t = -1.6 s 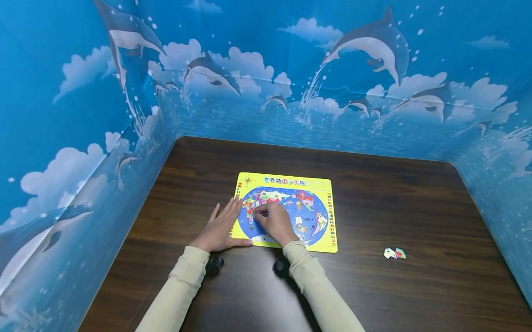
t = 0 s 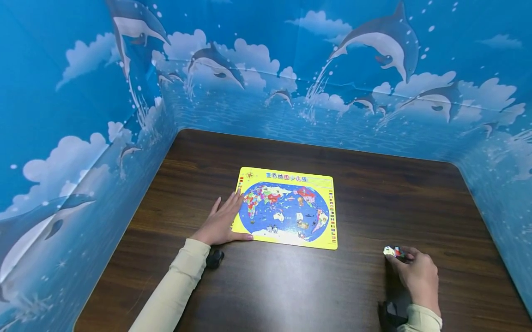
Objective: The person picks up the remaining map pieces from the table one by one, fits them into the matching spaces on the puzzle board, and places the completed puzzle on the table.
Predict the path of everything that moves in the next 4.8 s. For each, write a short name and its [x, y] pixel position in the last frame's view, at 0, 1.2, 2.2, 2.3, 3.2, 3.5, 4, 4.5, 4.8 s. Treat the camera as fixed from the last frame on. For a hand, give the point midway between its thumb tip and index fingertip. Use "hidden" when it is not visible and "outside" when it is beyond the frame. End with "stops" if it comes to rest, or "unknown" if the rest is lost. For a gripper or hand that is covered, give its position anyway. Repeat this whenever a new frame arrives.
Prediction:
white Australia map piece: [389, 251] [386, 248] [389, 241] [389, 235] [348, 209] [331, 201] [291, 206] [280, 213] [279, 215]
right hand: [391, 253] [382, 250] [385, 243] [386, 238] [346, 210] [327, 202] [288, 205] [275, 212] [273, 214]

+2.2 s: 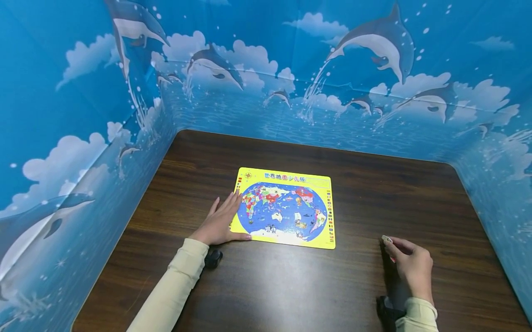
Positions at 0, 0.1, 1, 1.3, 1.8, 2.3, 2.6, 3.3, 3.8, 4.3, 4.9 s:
white Australia map piece: [387, 240] [386, 235] [345, 209] [328, 200] [289, 205] [278, 213] stops
right hand: [382, 242] [383, 237] [344, 209] [324, 201] [287, 204] [273, 212] [272, 213] [269, 215] [270, 216] [268, 218] [284, 213]

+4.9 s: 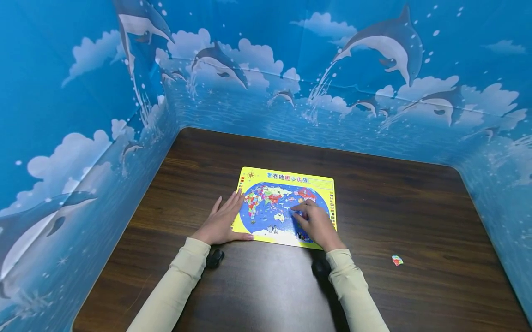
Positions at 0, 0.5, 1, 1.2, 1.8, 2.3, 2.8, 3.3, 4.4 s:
red and teal map piece: [397, 260] [397, 260] [397, 260] [397, 260] [397, 260] [396, 259] [398, 261] [382, 245] [336, 216]
right hand: [287, 214] [333, 213] [372, 228] [382, 238] [389, 257] [392, 260] [393, 261] [378, 247] [328, 214]

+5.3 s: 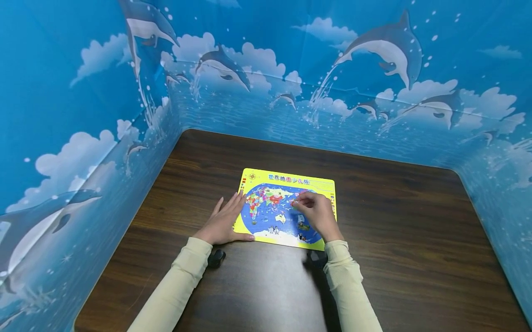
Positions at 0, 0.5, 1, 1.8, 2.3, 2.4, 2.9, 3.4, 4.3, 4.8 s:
red and teal map piece: [294, 204] [270, 202] [256, 202] stops
right hand: [287, 204] [265, 203] [253, 202] [250, 205] [249, 205] [248, 206] [246, 207] [246, 208] [255, 205] [276, 208]

